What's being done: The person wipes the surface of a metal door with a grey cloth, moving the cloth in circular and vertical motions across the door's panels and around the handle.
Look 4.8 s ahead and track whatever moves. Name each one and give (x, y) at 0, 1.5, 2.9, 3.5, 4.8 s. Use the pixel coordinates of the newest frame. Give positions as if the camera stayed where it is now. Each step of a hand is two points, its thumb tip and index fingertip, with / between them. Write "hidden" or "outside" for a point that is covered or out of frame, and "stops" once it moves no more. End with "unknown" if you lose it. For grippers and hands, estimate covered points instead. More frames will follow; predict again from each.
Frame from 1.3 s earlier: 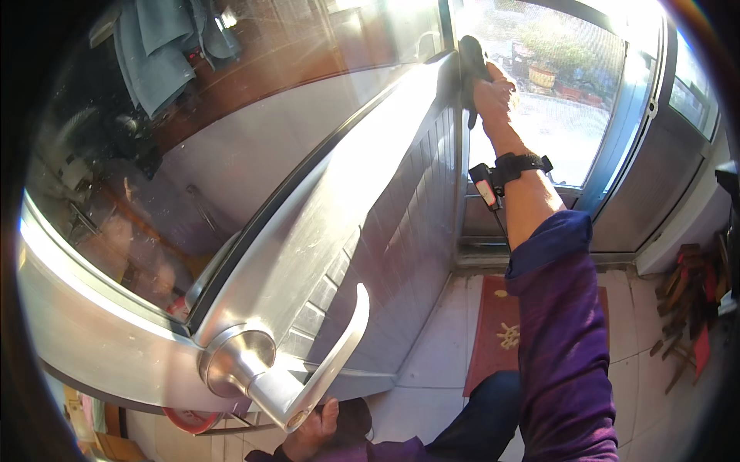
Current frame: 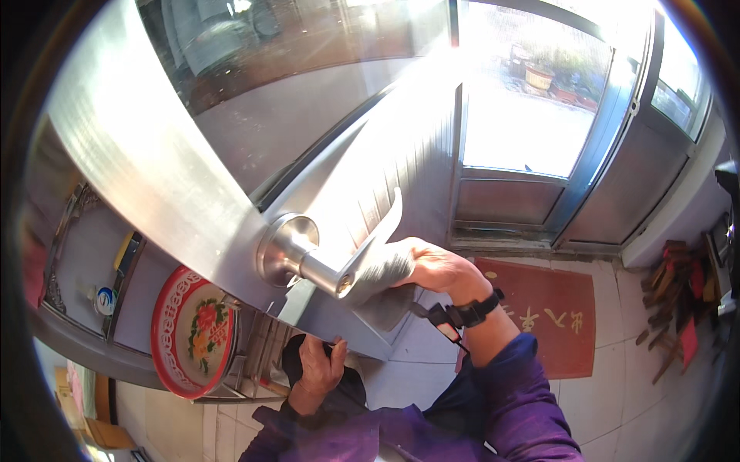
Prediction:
grey cloth: (382, 281) (410, 226) (333, 354) (373, 372) (250, 294)
metal door with lever handle: (341, 173) (343, 170) (346, 209) (349, 231) (353, 346)
left hand: (345, 342)/(329, 327) (351, 337)/(335, 327) (361, 343)/(352, 313) (340, 357)/(340, 340) (238, 302)/(227, 275)
right hand: (390, 283)/(364, 270) (408, 245)/(408, 222) (357, 357)/(340, 346) (394, 373)/(384, 361) (364, 285)/(334, 256)

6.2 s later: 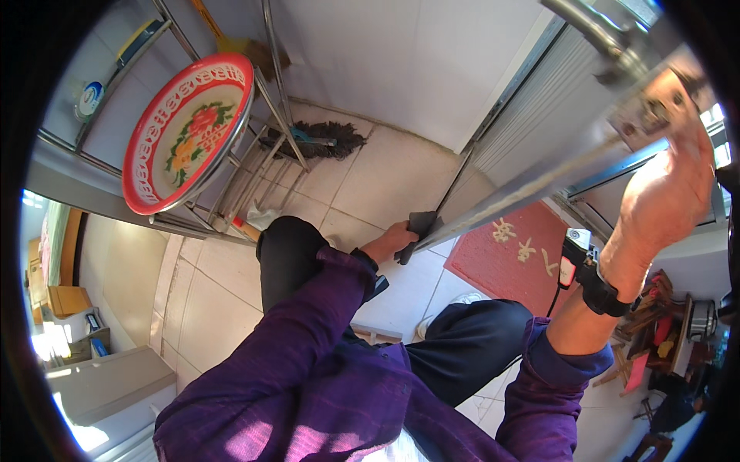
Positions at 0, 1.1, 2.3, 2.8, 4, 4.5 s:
grey cloth: (420, 229) (430, 250) (605, 136) (482, 200) (431, 248) (424, 256)
metal door with lever handle: (555, 133) (555, 154) (602, 83) (583, 137) stops
left hand: (418, 238)/(417, 233) (432, 256)/(428, 255) (608, 155)/(609, 115) (482, 208)/(481, 186) (423, 249)/(428, 242) (418, 255)/(424, 249)
right hand: (676, 131)/(676, 114) (680, 244)/(695, 244) (684, 189)/(697, 182) (682, 200)/(696, 195) (692, 282)/(697, 241) (703, 285)/(694, 215)

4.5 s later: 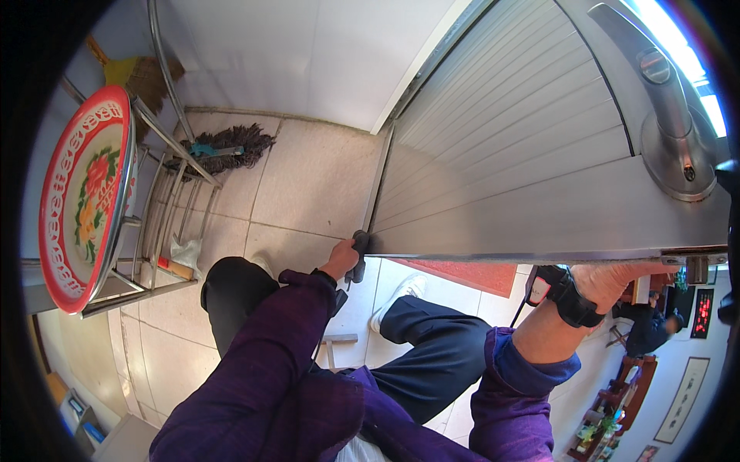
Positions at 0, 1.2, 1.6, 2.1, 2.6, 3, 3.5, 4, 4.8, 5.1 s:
grey cloth: (358, 251) (363, 292) (363, 284) (384, 270) (393, 258) (391, 248) (398, 251) (397, 250) (404, 249) (406, 247)
metal door with lever handle: (543, 133) (554, 141) (453, 110) (398, 56) stops
left hand: (352, 252)/(356, 243) (360, 289)/(365, 280) (362, 283)/(367, 276) (373, 271)/(385, 260) (387, 251)/(398, 234) (378, 235)/(386, 223) (389, 237)/(381, 235) (391, 240)/(390, 235) (390, 246)/(393, 237) (392, 251)/(392, 245)
right hand: (672, 276)/(658, 198) (672, 181)/(676, 159) (669, 122)/(661, 86) (447, 236)/(459, 215) (415, 245)/(413, 232) (414, 251)/(420, 230) (414, 250)/(421, 235) (411, 251)/(415, 238) stops

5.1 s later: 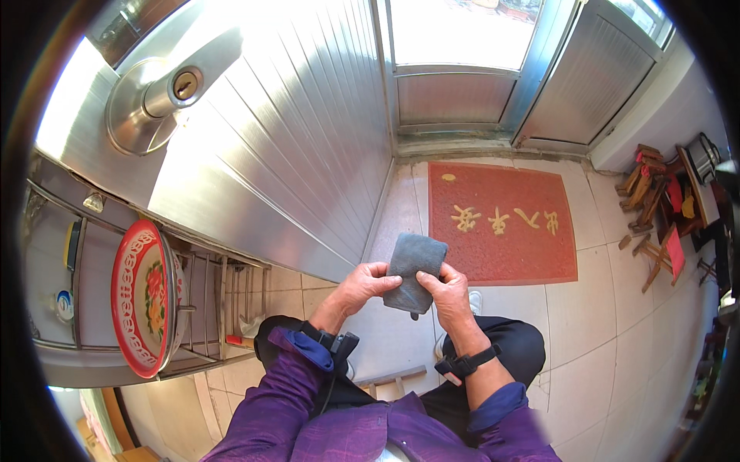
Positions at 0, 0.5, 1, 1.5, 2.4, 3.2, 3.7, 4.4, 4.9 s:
grey cloth: (414, 273) (409, 270) (409, 269) (404, 269) (406, 274) (395, 272) (386, 263) (411, 255) (418, 266)
left hand: (400, 280)/(404, 274) (393, 269)/(396, 265) (393, 267)/(394, 263) (389, 260)/(391, 258) (389, 260)/(391, 259) (388, 265)/(395, 250) (380, 256)/(383, 238) (405, 279)/(403, 249) (388, 286)/(395, 270)
right hand: (420, 273)/(418, 265) (418, 272)/(416, 261) (417, 275)/(415, 264) (413, 274)/(409, 266) (411, 277)/(408, 273) (400, 288)/(398, 284) (415, 279)/(416, 269) (402, 272)/(401, 260) (429, 263)/(430, 254)

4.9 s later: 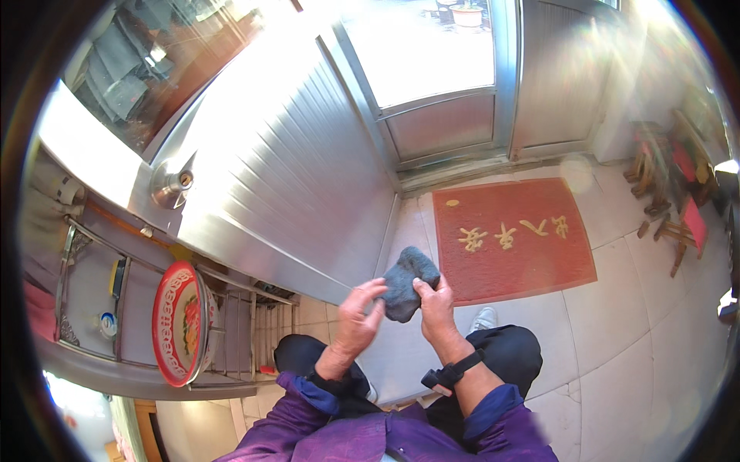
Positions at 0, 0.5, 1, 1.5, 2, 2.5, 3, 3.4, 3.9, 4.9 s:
grey cloth: (407, 283) (404, 282) (400, 286) (398, 290) (394, 295) (401, 290) (403, 289) (401, 292) stops
metal door with lever handle: (272, 167) (272, 167) (262, 166) (261, 169) (267, 171) (300, 160) (314, 154) (309, 160) (298, 168) (264, 183)
left hand: (378, 302)/(382, 287) (217, 265)/(204, 253) (157, 202)/(149, 192) (156, 196)/(155, 179) (165, 210)/(161, 178) (203, 200)/(198, 153) (215, 169)/(213, 160) (207, 178)/(202, 147) (186, 178)/(185, 165) (156, 194)/(122, 186)
right hand: (416, 279)/(418, 272) (415, 283)/(417, 265) (411, 285)/(412, 268) (409, 288)/(407, 270) (405, 293)/(402, 277) (412, 287)/(410, 272) (411, 288)/(410, 273) (408, 290)/(406, 277) stops

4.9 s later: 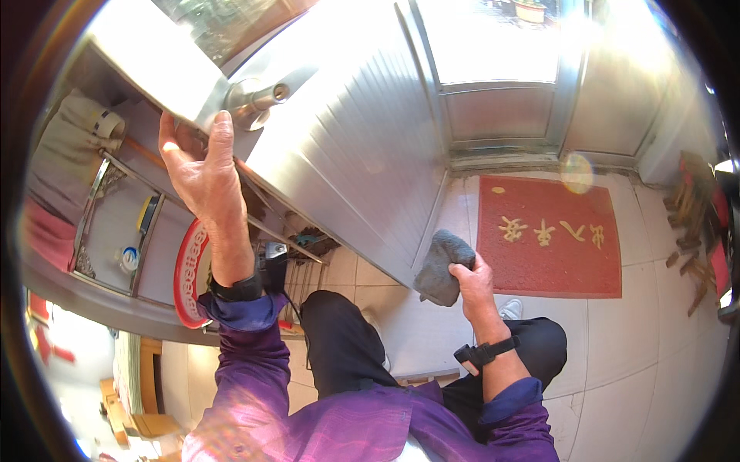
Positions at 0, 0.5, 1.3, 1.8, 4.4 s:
grey cloth: (443, 268) (442, 268) (438, 271) (439, 274) (433, 174)
metal door with lever handle: (335, 127) (341, 127) (358, 128) (340, 152) (337, 103)
left hand: (221, 117)/(180, 107) (285, 108)/(283, 63) (283, 90)/(295, 71) (302, 79)/(309, 64) (241, 117)/(229, 108)
right hand: (452, 266)/(452, 249) (451, 266)/(451, 253) (445, 270)/(444, 255) (448, 269)/(447, 258) (431, 175)/(434, 165)

